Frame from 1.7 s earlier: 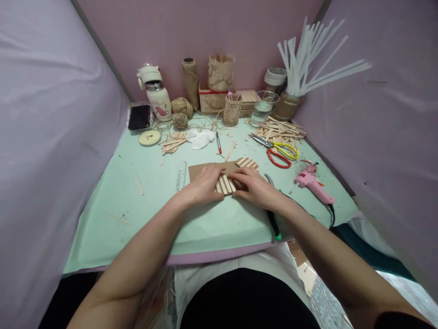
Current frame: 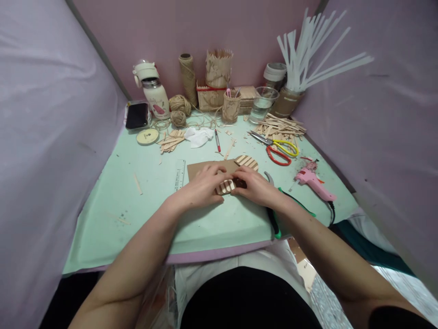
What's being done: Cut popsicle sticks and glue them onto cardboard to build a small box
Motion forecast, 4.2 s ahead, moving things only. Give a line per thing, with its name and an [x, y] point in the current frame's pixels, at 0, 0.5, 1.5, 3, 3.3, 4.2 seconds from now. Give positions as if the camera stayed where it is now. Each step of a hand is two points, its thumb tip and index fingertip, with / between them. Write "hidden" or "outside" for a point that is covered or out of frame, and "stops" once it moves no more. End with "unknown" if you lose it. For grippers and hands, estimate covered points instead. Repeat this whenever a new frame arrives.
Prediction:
left hand: [221, 196]/[234, 181] [224, 196]/[233, 192] [224, 196]/[234, 191] [223, 193]/[236, 184] stops
right hand: [232, 190]/[227, 181] [237, 189]/[227, 180] [236, 189]/[229, 182] [242, 191]/[237, 179] [236, 189]/[231, 178] [236, 187]/[230, 179]

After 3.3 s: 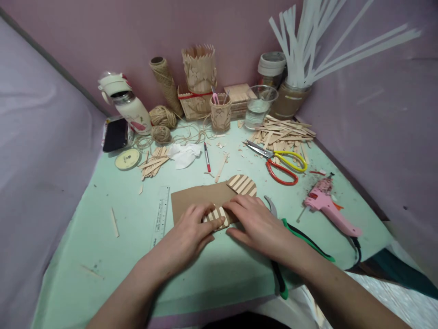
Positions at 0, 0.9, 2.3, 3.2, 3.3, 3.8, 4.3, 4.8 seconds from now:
green-handled pruning shears: [285, 230] [285, 230] [270, 214] [255, 219] [252, 220] [247, 219] stops
short popsicle stick piece: [224, 217] [223, 217] [218, 227] [224, 238] [223, 240] hidden hidden hidden
left hand: [212, 234]/[228, 219] [213, 234]/[228, 222] [224, 230]/[223, 221] [226, 243]/[225, 232] [227, 244]/[227, 231] [230, 252]/[229, 235] [231, 249]/[229, 235] [229, 247]/[229, 236]
right hand: [229, 228]/[222, 212] [228, 225]/[221, 213] [256, 246]/[279, 207] [267, 283]/[258, 246] [262, 281]/[254, 244] [256, 276]/[248, 243] [255, 276]/[246, 244] [257, 278]/[247, 250]

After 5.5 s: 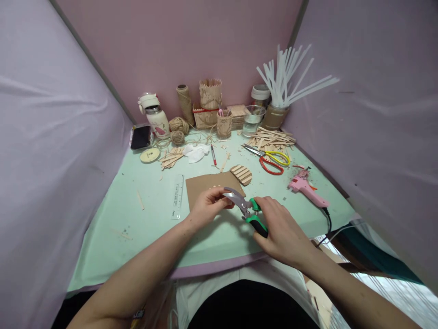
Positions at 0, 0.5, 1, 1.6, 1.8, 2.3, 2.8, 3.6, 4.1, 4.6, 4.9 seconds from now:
left hand: [233, 199]/[236, 197] [234, 199]/[236, 198] [235, 199]/[237, 197] [235, 202]/[238, 200] [237, 201]/[236, 201] [236, 201]/[238, 199] [232, 202]/[237, 202] stops
right hand: [258, 228]/[250, 206] [259, 229]/[250, 211] [259, 232]/[249, 212] [261, 233]/[253, 218] [262, 229]/[257, 217] [262, 231]/[252, 212] [262, 231]/[254, 217] [262, 234]/[255, 221] [263, 233]/[258, 223] [268, 233]/[257, 219] [268, 234]/[258, 219]

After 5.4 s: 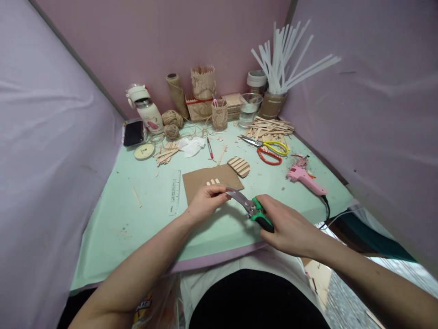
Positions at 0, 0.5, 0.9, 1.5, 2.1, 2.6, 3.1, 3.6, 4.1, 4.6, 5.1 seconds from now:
green-handled pruning shears: [253, 209] [258, 204] [263, 190] [260, 185] [261, 181] [261, 183] [266, 181] stops
short popsicle stick piece: hidden [233, 193] [225, 184] [213, 180] [209, 181] [211, 182] [212, 183] [219, 185] [218, 184] [232, 182] [225, 186]
left hand: [231, 195]/[235, 196] [234, 194]/[233, 197] [226, 184]/[230, 179] [221, 180]/[215, 176] [211, 176]/[211, 172] [213, 177]/[213, 173] [215, 178]/[214, 174] [225, 182]/[218, 176] [223, 183]/[218, 175] [217, 187]/[210, 166] [211, 204]/[216, 175]
right hand: [266, 227]/[257, 214] [266, 221]/[263, 212] [263, 203]/[262, 194] [257, 196]/[263, 184] [255, 184]/[268, 170] [254, 186]/[268, 171] [310, 176]/[309, 170] [250, 193]/[245, 193] [221, 193]/[223, 186] [231, 188]/[225, 168] [227, 192]/[219, 172]

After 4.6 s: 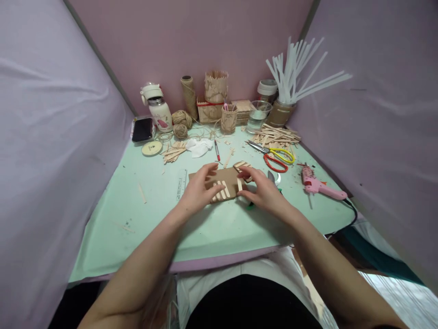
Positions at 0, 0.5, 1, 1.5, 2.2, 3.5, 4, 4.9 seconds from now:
pink hot glue gun: [319, 186] [319, 186] [319, 186] [319, 186] [319, 186] [319, 186] [319, 185] [355, 196]
short popsicle stick piece: [240, 185] [232, 188] [231, 190] [232, 190] [232, 191] [233, 192] [233, 191] [227, 183]
left hand: [225, 189]/[219, 167] [217, 205]/[223, 176] [215, 202]/[223, 180] [217, 201]/[225, 180] [217, 201]/[224, 179] [234, 196]/[233, 186] [233, 192]/[234, 186] [222, 184]/[225, 173]
right hand: [238, 191]/[234, 170] [233, 195]/[226, 174] [233, 198]/[226, 178] [236, 195]/[227, 178] [236, 196]/[227, 178] [316, 201]/[312, 191] [320, 191]/[321, 180] [347, 206]/[310, 180]

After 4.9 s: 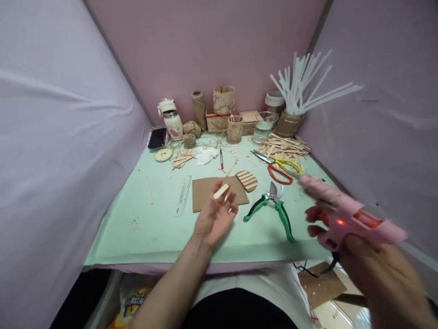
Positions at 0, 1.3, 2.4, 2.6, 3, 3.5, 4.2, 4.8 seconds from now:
pink hot glue gun: [349, 216] [276, 231] [280, 223] [280, 222] [294, 228] [329, 204] stops
short popsicle stick piece: [221, 191] [229, 202] [230, 203] [230, 203] [234, 203] [232, 191] [231, 196] [231, 198]
left hand: [214, 192]/[221, 182] [222, 209]/[227, 190] [224, 210]/[226, 190] [225, 210]/[227, 190] [234, 210]/[224, 187] [231, 196]/[230, 172] [229, 199]/[234, 174] [229, 199]/[235, 177]
right hand: [338, 226]/[306, 195] [279, 248]/[263, 241] [284, 239]/[269, 235] [285, 239]/[271, 235] [300, 243]/[281, 225] [330, 207]/[330, 198] [237, 204]/[233, 188] [237, 205]/[234, 193]

